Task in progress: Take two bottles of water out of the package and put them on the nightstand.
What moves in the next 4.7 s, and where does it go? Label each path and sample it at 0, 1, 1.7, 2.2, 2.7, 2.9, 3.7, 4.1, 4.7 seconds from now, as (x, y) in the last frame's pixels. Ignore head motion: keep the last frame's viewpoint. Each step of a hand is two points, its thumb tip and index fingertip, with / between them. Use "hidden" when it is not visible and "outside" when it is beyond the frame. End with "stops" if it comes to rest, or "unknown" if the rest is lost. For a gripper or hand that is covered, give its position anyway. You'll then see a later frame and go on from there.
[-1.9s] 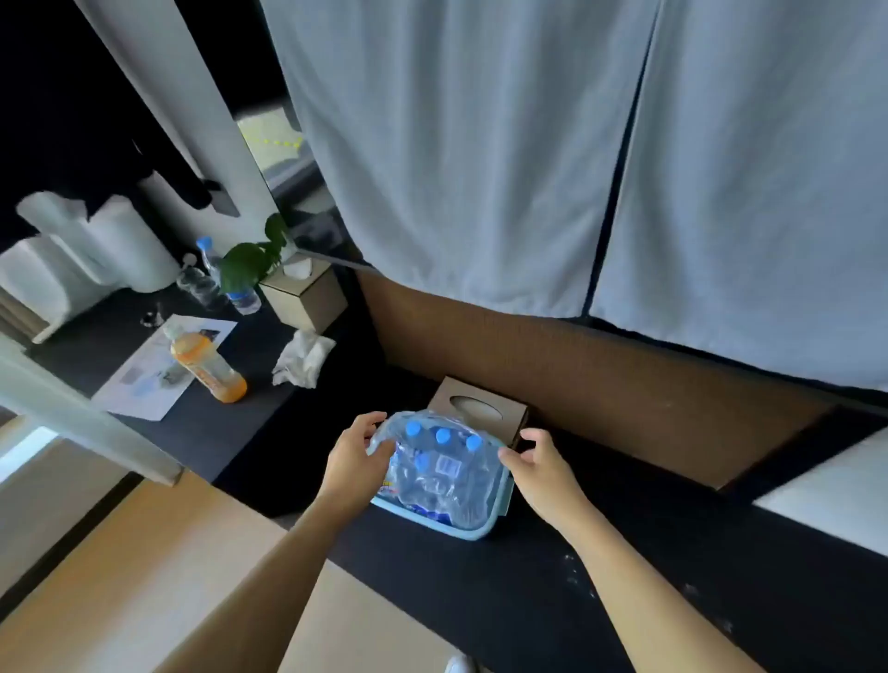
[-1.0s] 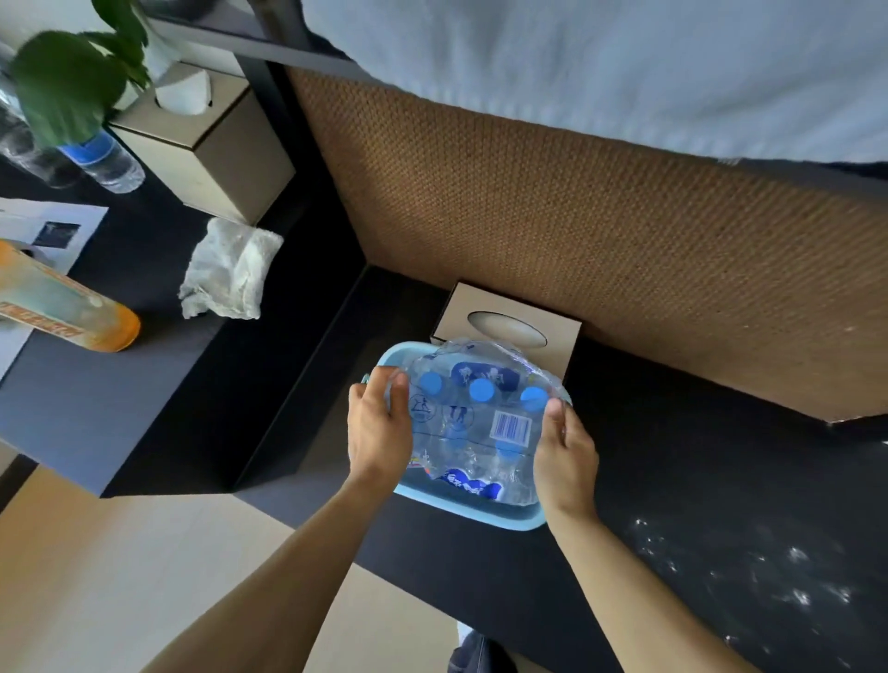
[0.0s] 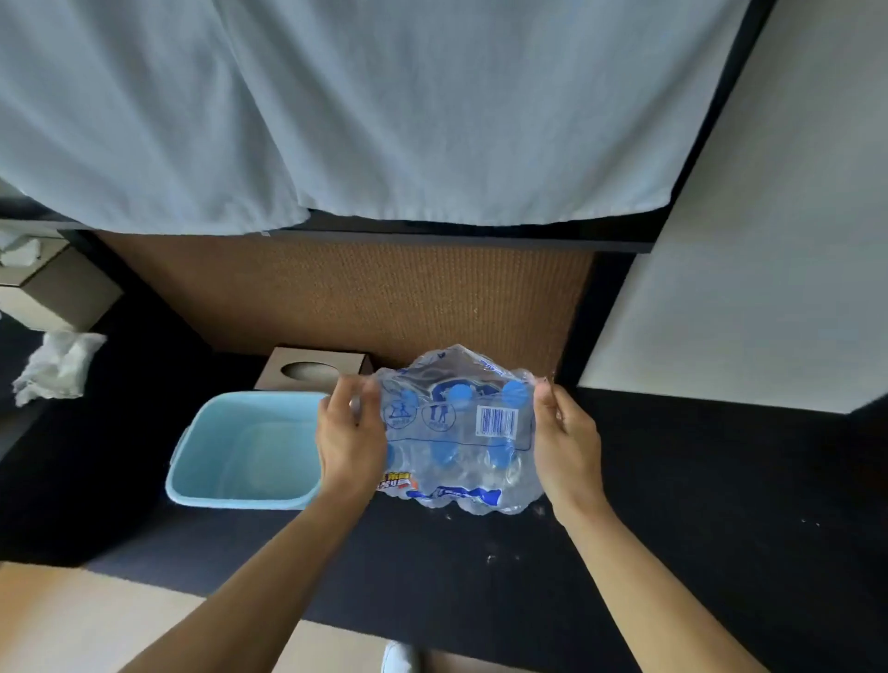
plastic-wrapped pack of water bottles: (455, 433) (545, 463) (539, 481) (539, 481) (539, 481) (539, 481) hidden hidden hidden
water bottle with blue cap: (220, 426) (220, 426) (220, 426) (505, 463) (525, 451) (551, 426) hidden hidden hidden
water bottle with blue cap: (252, 422) (252, 422) (252, 422) (544, 461) (573, 454) (615, 438) hidden hidden hidden
left hand: (370, 383)/(381, 394) (478, 425)/(482, 427) (473, 385)/(478, 377) (512, 462)/(504, 426) (533, 436)/(535, 415) (603, 405)/(607, 382) unknown
right hand: (545, 383)/(516, 386) (614, 447)/(593, 444) (644, 395)/(635, 387) (528, 453)/(546, 428) (555, 441)/(568, 429) (631, 422)/(649, 388) unknown

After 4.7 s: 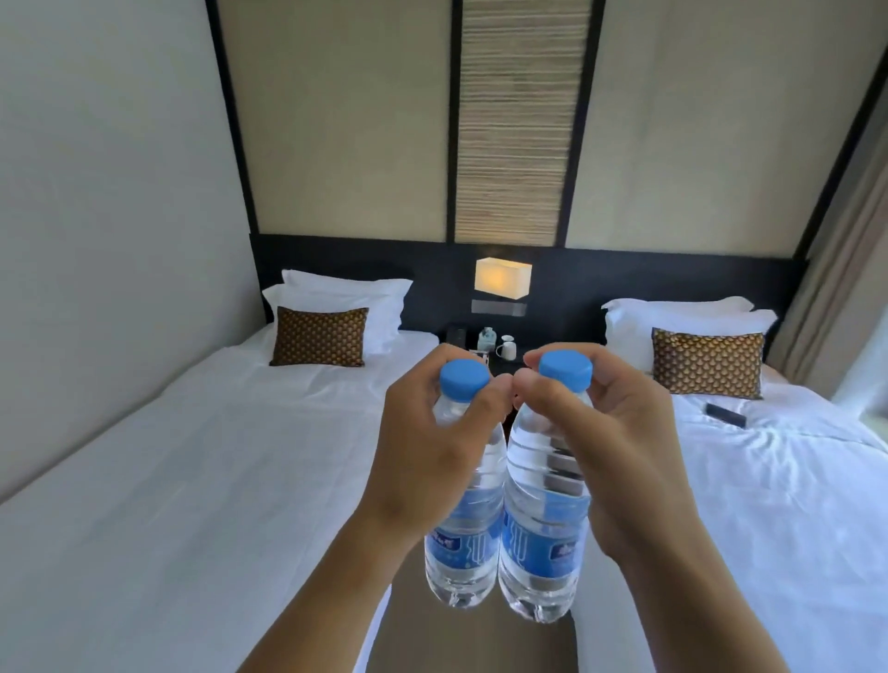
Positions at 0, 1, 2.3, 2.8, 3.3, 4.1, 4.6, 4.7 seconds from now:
water bottle with blue cap: (463, 488) (529, 232) (529, 336) stops
water bottle with blue cap: (549, 490) (546, 230) (537, 337) stops
left hand: (507, 378)/(493, 386) (540, 210)/(532, 215) (532, 322)/(530, 322) (531, 321)/(529, 321) (530, 330)/(529, 324) stops
right hand: (519, 385)/(523, 369) (544, 208)/(544, 208) (535, 322)/(535, 323) stops

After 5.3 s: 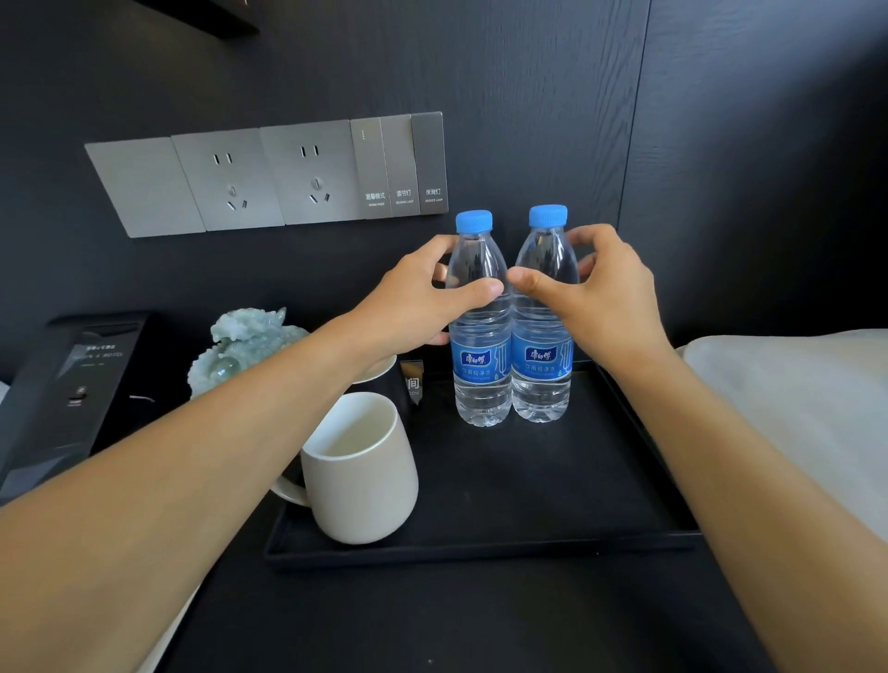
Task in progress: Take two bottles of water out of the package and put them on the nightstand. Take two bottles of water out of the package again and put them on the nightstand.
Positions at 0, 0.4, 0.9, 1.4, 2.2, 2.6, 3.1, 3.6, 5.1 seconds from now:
water bottle with blue cap: (480, 322) (491, 337) stops
left hand: (494, 280)/(478, 243) (517, 229)/(498, 184) unknown
right hand: (511, 264)/(564, 234) (575, 194)/(593, 194) unknown

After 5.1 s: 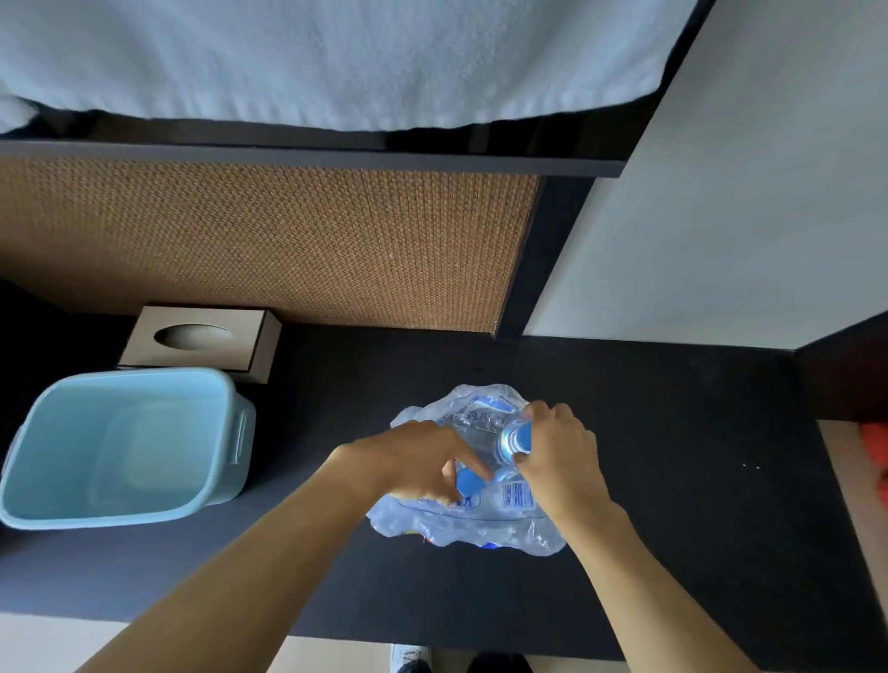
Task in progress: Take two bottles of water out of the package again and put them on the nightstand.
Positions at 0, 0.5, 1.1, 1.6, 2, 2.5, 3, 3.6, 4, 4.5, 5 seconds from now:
water bottle with blue cap: (470, 488) (469, 487) (513, 405) hidden hidden hidden hidden hidden hidden hidden hidden
water bottle with blue cap: (512, 441) (499, 450) (590, 374) hidden hidden hidden hidden hidden hidden hidden hidden
left hand: (456, 495)/(493, 476) (472, 491)/(481, 453) (553, 388)/(536, 367) unknown
right hand: (518, 446)/(527, 411) (498, 463)/(499, 418) (590, 348)/(613, 330) unknown

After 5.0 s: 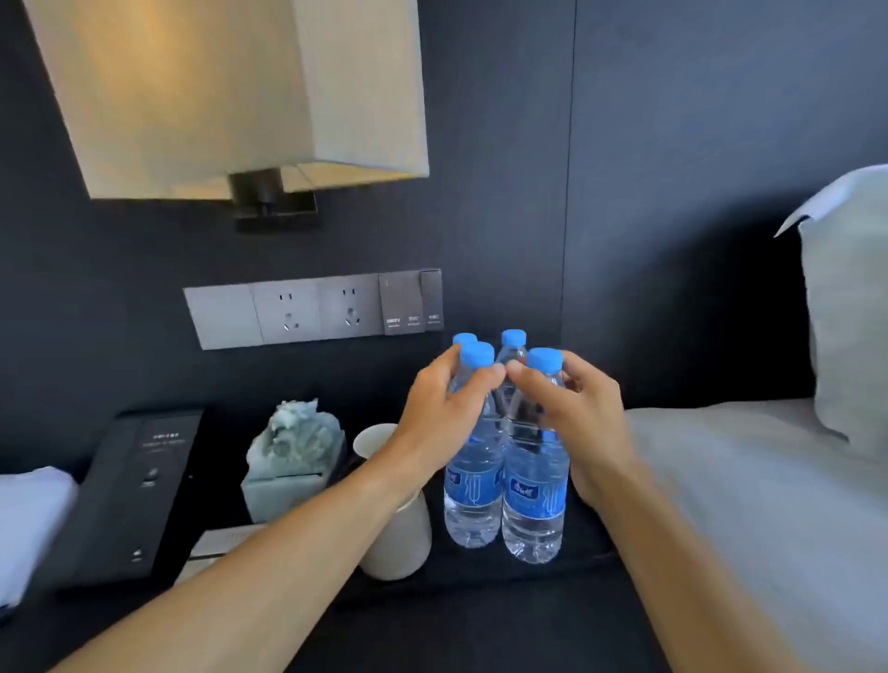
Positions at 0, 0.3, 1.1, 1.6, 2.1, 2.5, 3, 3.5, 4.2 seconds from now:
water bottle with blue cap: (537, 459) (516, 438) (517, 433) stops
left hand: (496, 368)/(503, 368) (481, 371)/(483, 367) (484, 418)/(465, 371) (495, 417)/(463, 367) (488, 419)/(463, 379) stops
right hand: (510, 365)/(512, 362) (491, 364)/(495, 367) (494, 406)/(525, 363) (507, 406)/(532, 368) (512, 407)/(532, 372) (509, 406)/(536, 374) (510, 401)/(542, 373) (516, 395)/(541, 374) (515, 416)/(541, 373)

